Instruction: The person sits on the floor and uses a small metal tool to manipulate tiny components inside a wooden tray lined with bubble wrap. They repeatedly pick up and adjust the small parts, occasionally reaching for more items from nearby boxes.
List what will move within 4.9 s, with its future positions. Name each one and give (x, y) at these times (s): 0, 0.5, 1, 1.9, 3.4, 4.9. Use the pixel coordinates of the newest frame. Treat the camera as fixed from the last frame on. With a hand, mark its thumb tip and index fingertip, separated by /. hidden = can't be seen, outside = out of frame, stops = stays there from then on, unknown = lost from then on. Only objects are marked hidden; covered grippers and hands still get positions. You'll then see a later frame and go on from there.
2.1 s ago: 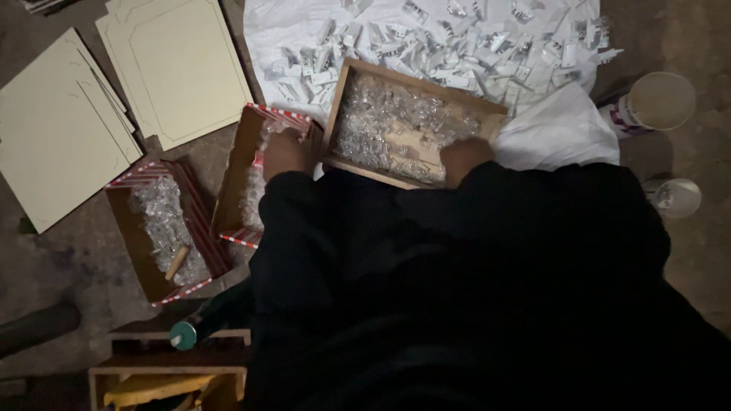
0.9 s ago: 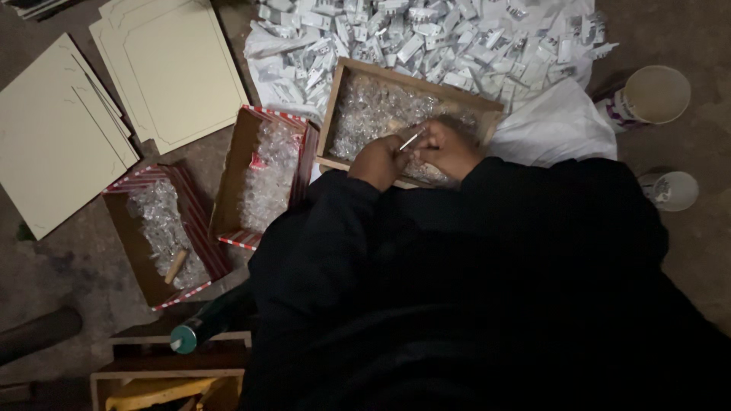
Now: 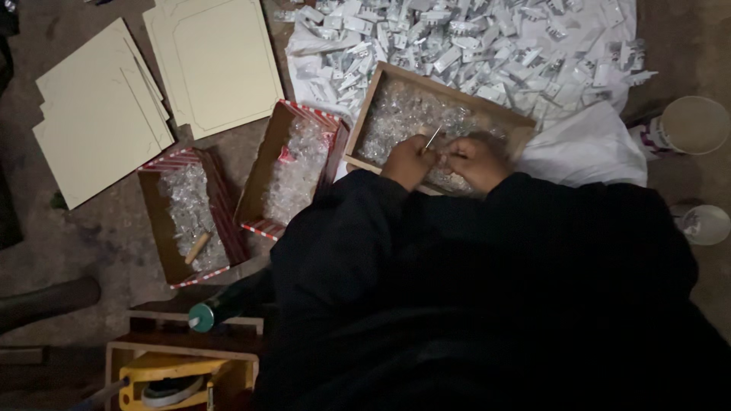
small metal tool with wooden handle: (452, 155) (457, 153) (457, 150) (486, 138) (457, 158) (459, 158)
small clear plastic piece: (432, 139) (439, 142) (439, 141) (366, 127) hidden hidden
left hand: (434, 155)/(431, 151) (441, 158)/(437, 152) (439, 160)/(437, 156) (357, 130)/(353, 131) (441, 168)/(434, 161) (444, 162)/(443, 158)
right hand: (447, 160)/(446, 160) (449, 157)/(447, 157) (451, 154)/(449, 156) (477, 143)/(477, 143) (448, 165)/(447, 162) (452, 163)/(449, 158)

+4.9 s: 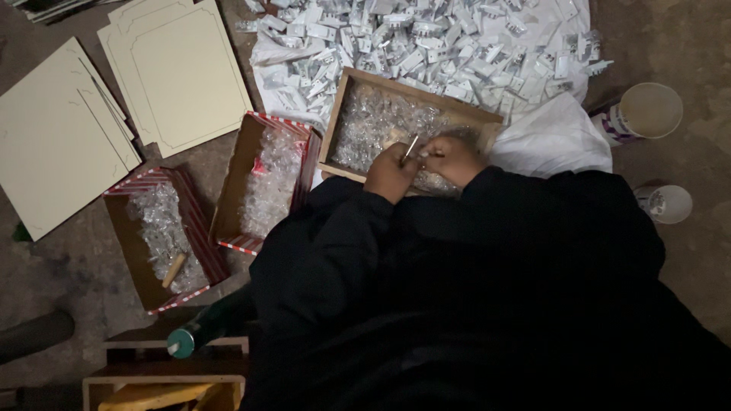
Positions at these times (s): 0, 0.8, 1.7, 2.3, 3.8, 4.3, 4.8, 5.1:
right hand: (423, 160)/(420, 156) (439, 136)/(434, 138) (425, 150)/(430, 154) (421, 167)/(425, 162) (421, 157)/(419, 154) (422, 154)/(418, 152) (421, 159)/(421, 161) (424, 159)/(421, 159)

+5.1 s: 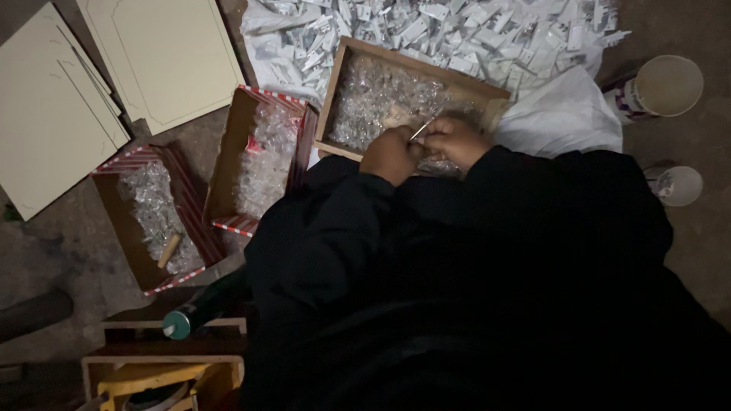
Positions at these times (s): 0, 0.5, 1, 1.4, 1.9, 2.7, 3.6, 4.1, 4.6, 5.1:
small metal tool with wooden handle: (429, 136) (432, 138) (432, 147) (429, 144) (419, 126) (420, 123) (429, 122) (430, 125) (438, 123) (440, 120)
small clear plastic piece: hidden hidden hidden hidden (405, 117) (401, 114) (409, 117) (409, 117) (419, 116) (425, 124)
left hand: (418, 145)/(416, 133) (322, 117)/(310, 121) (345, 120)/(343, 120) (374, 119)/(371, 117) (410, 131)/(409, 129) (409, 126)/(409, 128) (413, 134)/(411, 134) (411, 132)/(411, 130) (418, 134)/(414, 125) (414, 139)/(422, 117)
right hand: (424, 140)/(421, 141) (431, 146)/(424, 139) (436, 151)/(427, 145) (432, 153)/(425, 140) (422, 129)/(420, 130) (425, 126)/(424, 127) (430, 122)/(425, 124) (420, 129)/(418, 124) (433, 125)/(431, 125) (445, 109)/(441, 113)

